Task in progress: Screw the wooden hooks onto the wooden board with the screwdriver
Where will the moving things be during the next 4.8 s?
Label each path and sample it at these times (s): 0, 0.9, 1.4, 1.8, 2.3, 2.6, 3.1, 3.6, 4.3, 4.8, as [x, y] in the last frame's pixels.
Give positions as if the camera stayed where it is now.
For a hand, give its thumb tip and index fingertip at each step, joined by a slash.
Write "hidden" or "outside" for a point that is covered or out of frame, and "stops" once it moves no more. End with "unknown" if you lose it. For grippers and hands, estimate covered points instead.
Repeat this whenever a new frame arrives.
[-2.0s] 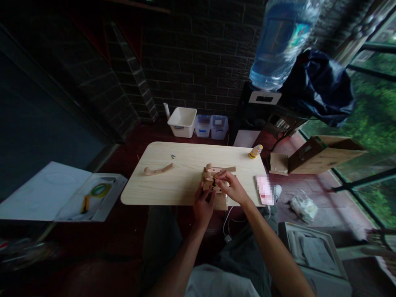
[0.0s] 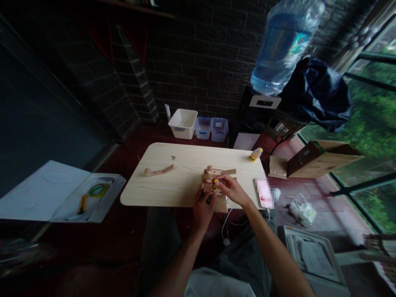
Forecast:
right hand: [216, 184]/[214, 181] [214, 183]/[210, 181] [214, 184]/[208, 182] [213, 184]/[210, 182] [214, 184]/[210, 182] [214, 182]/[209, 180] [213, 184]/[209, 180] [213, 185]/[209, 181] [210, 185]/[206, 179] [214, 186]/[212, 181]

